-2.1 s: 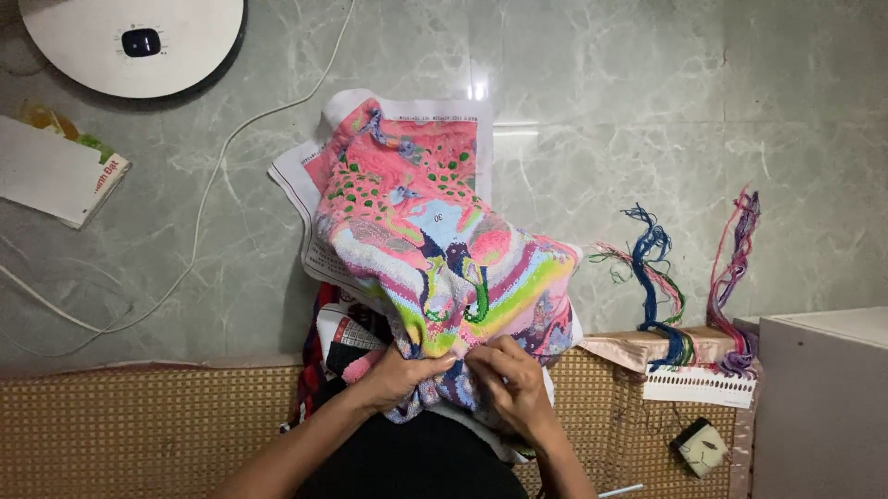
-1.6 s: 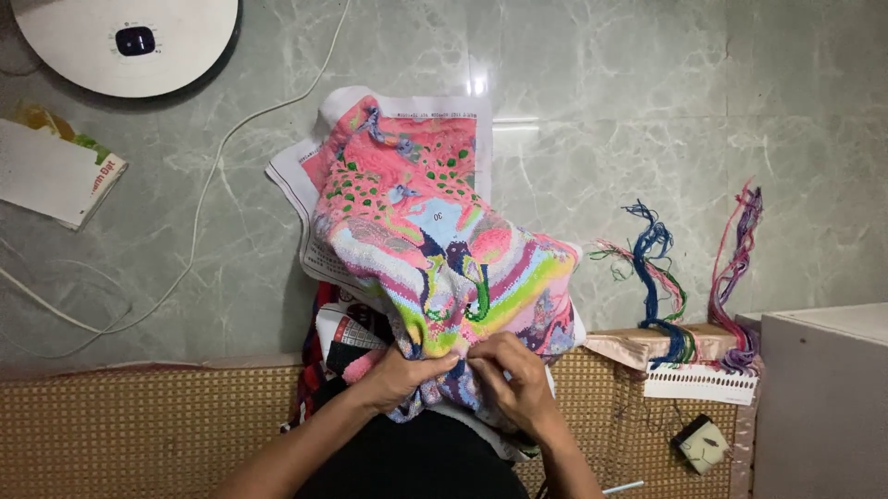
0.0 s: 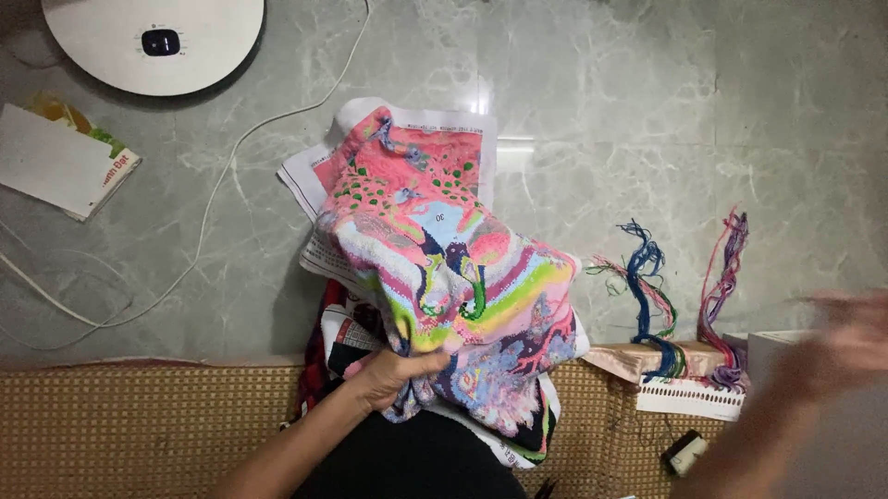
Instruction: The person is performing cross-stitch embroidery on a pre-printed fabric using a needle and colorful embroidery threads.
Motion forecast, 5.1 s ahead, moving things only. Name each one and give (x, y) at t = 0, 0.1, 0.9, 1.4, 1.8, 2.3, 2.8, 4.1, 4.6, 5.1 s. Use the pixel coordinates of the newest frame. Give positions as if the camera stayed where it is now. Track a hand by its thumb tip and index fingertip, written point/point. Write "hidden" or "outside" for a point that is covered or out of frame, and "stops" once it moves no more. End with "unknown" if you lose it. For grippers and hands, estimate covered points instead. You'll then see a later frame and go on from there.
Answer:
needle with dark embroidery thread: hidden hidden (476, 358) (465, 360) (463, 358) (464, 357) (465, 356) (488, 386) (480, 378) (473, 370)
right hand: (856, 325)/(857, 310) (617, 342)/(635, 304) (482, 373)/(476, 364) (473, 373)/(467, 355) (473, 371)/(470, 356) (473, 371)/(469, 362) (471, 367)/(468, 360) (508, 416)/(512, 414) unknown

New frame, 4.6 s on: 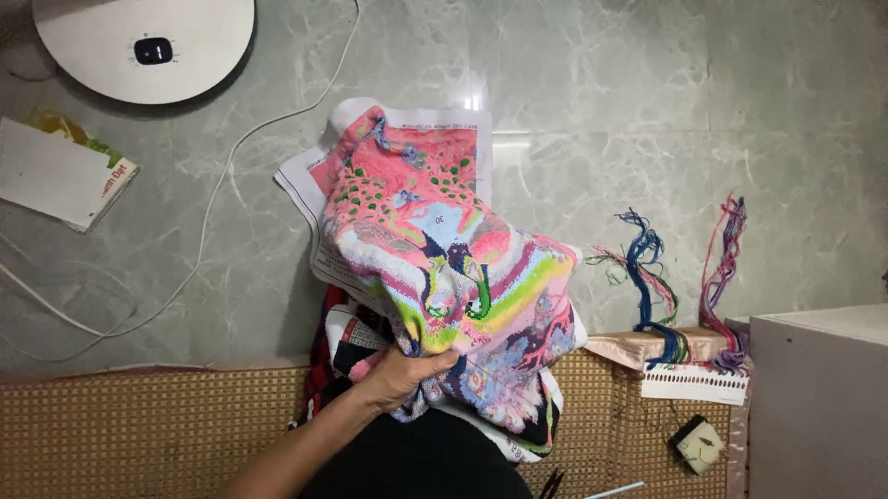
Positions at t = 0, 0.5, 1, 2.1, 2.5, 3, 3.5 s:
needle with dark embroidery thread: (481, 376) (474, 368) (468, 361) stops

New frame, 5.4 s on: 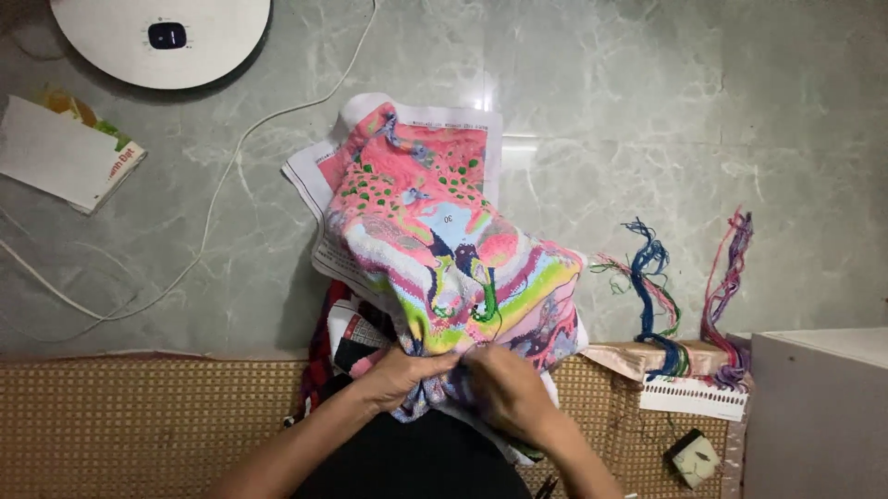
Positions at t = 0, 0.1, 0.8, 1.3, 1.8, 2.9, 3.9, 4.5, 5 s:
needle with dark embroidery thread: (472, 347) (485, 328) (469, 361) (468, 361) (469, 359) (468, 360) (470, 359) (467, 364) (474, 362)
right hand: (480, 366)/(468, 355) (485, 350)/(475, 339) (473, 371)/(471, 358) (476, 375)/(471, 361) (482, 373)/(473, 355) (477, 375)/(473, 359) (477, 367)/(476, 359) (472, 374)/(469, 368) (479, 371)/(476, 369)

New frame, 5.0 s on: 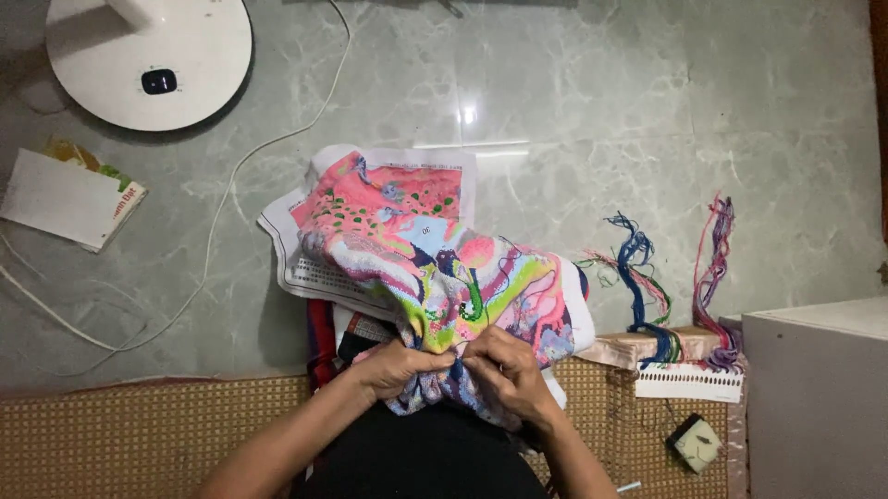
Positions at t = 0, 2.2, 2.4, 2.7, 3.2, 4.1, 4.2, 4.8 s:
colorful printed cross-stitch fabric: (430, 270) (434, 269) (442, 258) (443, 250) (445, 241) (462, 253) (462, 253) (469, 258)
needle with dark embroidery thread: (461, 355) hidden (516, 341) (592, 309) (619, 307) (608, 293) (636, 288) (784, 354)
left hand: (448, 364)/(460, 341) (455, 353)/(451, 323) (459, 342)/(456, 318) (478, 336)/(472, 316) (480, 332)/(461, 304) (486, 339)/(467, 312) (488, 338)/(474, 315) (491, 337)/(478, 305)

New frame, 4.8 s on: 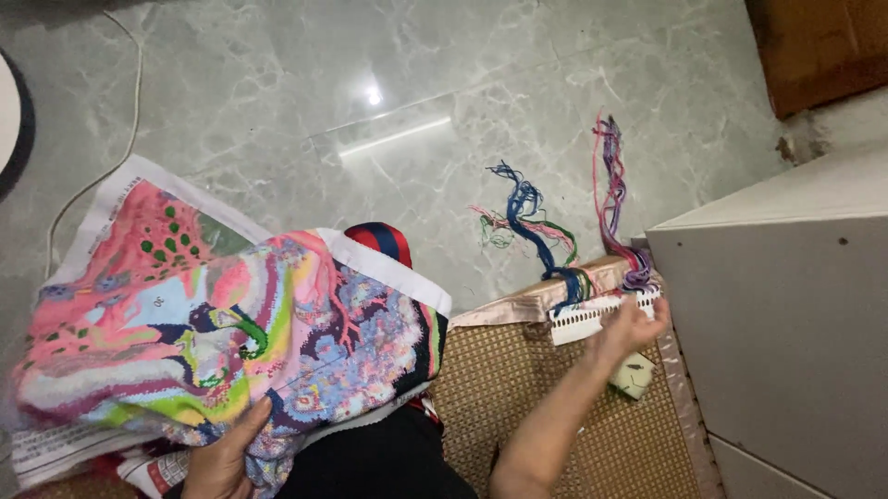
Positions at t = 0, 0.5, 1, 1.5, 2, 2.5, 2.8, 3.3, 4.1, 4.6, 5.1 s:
colorful printed cross-stitch fabric: (222, 326) (268, 338) (236, 331) (211, 347) (230, 321) (227, 319) (182, 340) (173, 347) (178, 343) stops
needle with dark embroidery thread: (610, 312) (396, 394) (330, 405) (330, 405) (330, 405) (330, 405) (330, 405) (311, 393) (290, 413) stops
left hand: (265, 410)/(256, 371) (272, 429)/(279, 374) (259, 422)/(252, 385) (228, 413)/(218, 388) (247, 414)/(242, 381) (234, 427)/(237, 398) (222, 442)/(224, 403) (219, 453)/(220, 406) (224, 453)/(234, 406) stops
right hand: (627, 294)/(662, 300) (487, 332)/(485, 319) (376, 323)/(397, 328) (437, 318)/(437, 344) (406, 350)/(414, 363) (407, 364)/(415, 372) (363, 376)/(363, 363) (259, 430)/(257, 413) (243, 450)/(223, 437) (249, 448)/(224, 435) (243, 451)/(216, 438)

